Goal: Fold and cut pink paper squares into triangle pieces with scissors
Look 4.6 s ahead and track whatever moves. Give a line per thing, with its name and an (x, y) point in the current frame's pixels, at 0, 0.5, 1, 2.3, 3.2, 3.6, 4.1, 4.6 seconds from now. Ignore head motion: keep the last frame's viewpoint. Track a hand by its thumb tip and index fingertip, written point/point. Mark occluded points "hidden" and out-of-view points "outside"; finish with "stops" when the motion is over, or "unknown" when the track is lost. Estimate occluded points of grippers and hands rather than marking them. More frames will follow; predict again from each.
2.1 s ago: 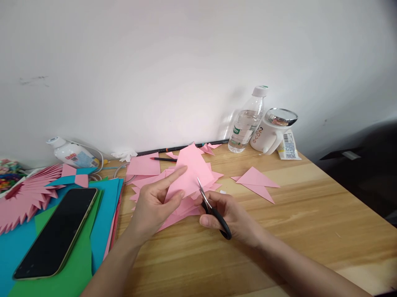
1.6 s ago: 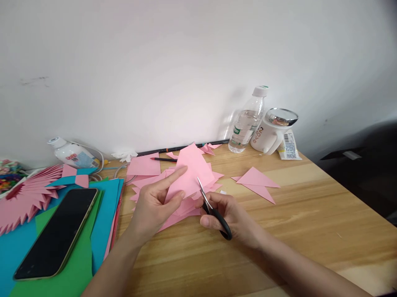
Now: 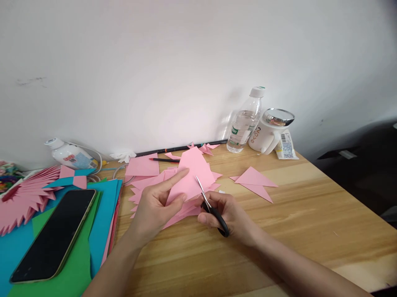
folded pink paper sheet: (193, 174) (193, 175) (196, 176) (197, 178) stops
left hand: (185, 195)/(187, 168) (187, 197)/(188, 170) (189, 198)/(191, 173) (189, 199)/(190, 173) (190, 199)/(191, 175) (191, 200)/(193, 174) stops
right hand: (196, 220)/(198, 211) (196, 219)/(201, 211) (197, 218)/(207, 212) (196, 220)/(207, 211) (196, 221)/(207, 211) (195, 220)/(210, 213) (196, 220)/(209, 212) (196, 214)/(206, 212)

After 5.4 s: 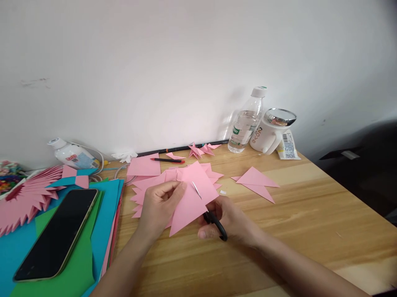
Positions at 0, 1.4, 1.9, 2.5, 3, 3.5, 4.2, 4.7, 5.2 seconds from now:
folded pink paper sheet: (195, 191) (195, 195) (195, 195) (195, 196) (196, 197) (197, 197) (202, 197) (203, 194) (202, 184)
left hand: (188, 184)/(184, 200) (189, 187)/(180, 205) (188, 187)/(180, 205) (185, 184)/(176, 203) (187, 186)/(176, 205) (187, 187)/(175, 206) (191, 190)/(176, 209) (191, 191)/(176, 209) (187, 185)/(178, 205)
right hand: (200, 247)/(201, 217) (195, 239)/(192, 215) (195, 235)/(194, 220) (194, 236)/(198, 221) (198, 233)/(190, 208) (196, 233)/(191, 211) (193, 232)/(187, 203) (194, 232)/(191, 207) (197, 227)/(199, 205)

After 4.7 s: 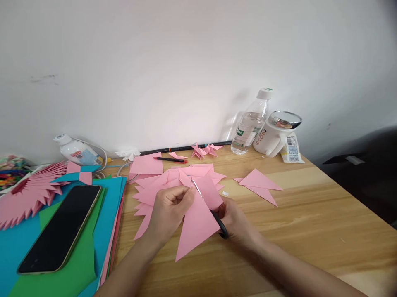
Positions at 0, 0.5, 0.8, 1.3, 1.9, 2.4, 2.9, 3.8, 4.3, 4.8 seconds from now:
black-handled scissors: (213, 214) (212, 208) (220, 192) (261, 163) (231, 180) (242, 171) (208, 214) stops
folded pink paper sheet: (207, 194) (206, 184) (206, 184) (198, 190) (208, 194) (196, 173) (167, 162) (182, 170) stops
pink paper triangle: hidden (195, 219) (196, 207) (250, 177) (255, 178) stops
left hand: (194, 191)/(179, 208) (190, 184)/(181, 204) (190, 183)/(188, 197) (184, 190)/(191, 181) (191, 194)/(202, 187) (190, 180)/(186, 190) (179, 174)/(175, 178) (195, 186)/(191, 188) stops
right hand: (197, 231)/(194, 207) (200, 226)/(201, 205) (203, 205)/(205, 190) (263, 170)/(261, 162) (217, 197)/(219, 181) (226, 177)/(228, 167) (202, 238)/(200, 217) (203, 223)/(196, 214) (203, 224)/(193, 210) (202, 227)/(196, 214)

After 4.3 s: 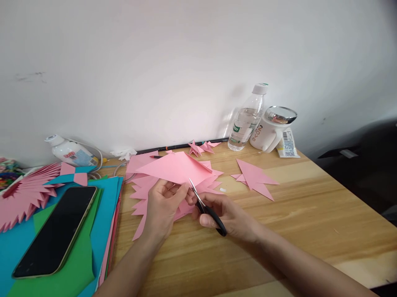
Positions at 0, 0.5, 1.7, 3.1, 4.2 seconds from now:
left hand: (191, 183)/(187, 183) (191, 184)/(188, 185) (188, 179)/(187, 185) (188, 184)/(191, 202) (194, 189)/(193, 207)
right hand: (200, 221)/(190, 208) (199, 224)/(193, 212) (196, 221)/(197, 215) (196, 227)/(197, 220) (197, 226)/(199, 219)

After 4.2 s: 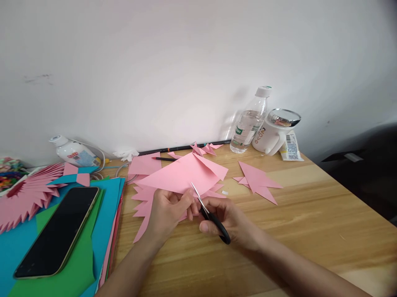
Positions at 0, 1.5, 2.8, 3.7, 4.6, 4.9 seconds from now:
folded pink paper sheet: (185, 174) (187, 175) (188, 179) (188, 180) (193, 184) (192, 184)
left hand: (196, 191)/(195, 209) (197, 192)/(195, 213) (189, 188)/(185, 206) (188, 187)/(185, 201) (193, 186)/(189, 200) (191, 188)/(188, 195)
right hand: (199, 229)/(201, 222) (199, 228)/(199, 217) (199, 231)/(204, 220) (197, 235)/(205, 222) (198, 229)/(191, 214) (198, 229)/(195, 215)

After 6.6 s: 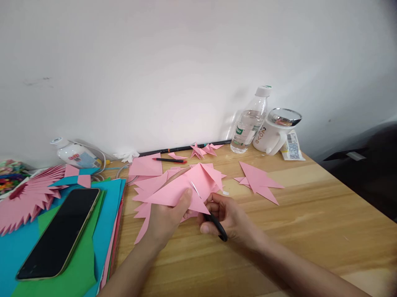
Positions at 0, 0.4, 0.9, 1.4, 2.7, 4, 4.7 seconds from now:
folded pink paper sheet: (190, 187) (193, 188) (193, 188) (194, 189) (196, 190) (197, 190) (200, 192)
left hand: (191, 188)/(191, 192) (193, 189)/(195, 189) (190, 185)/(190, 176) (189, 184)/(189, 173) (191, 186)/(187, 170) (192, 187)/(189, 170) (191, 190)/(190, 174)
right hand: (201, 240)/(202, 213) (199, 231)/(205, 209) (199, 231)/(205, 211) (198, 231)/(205, 212) (197, 231)/(201, 212) (197, 229)/(198, 211) (198, 223)/(195, 192)

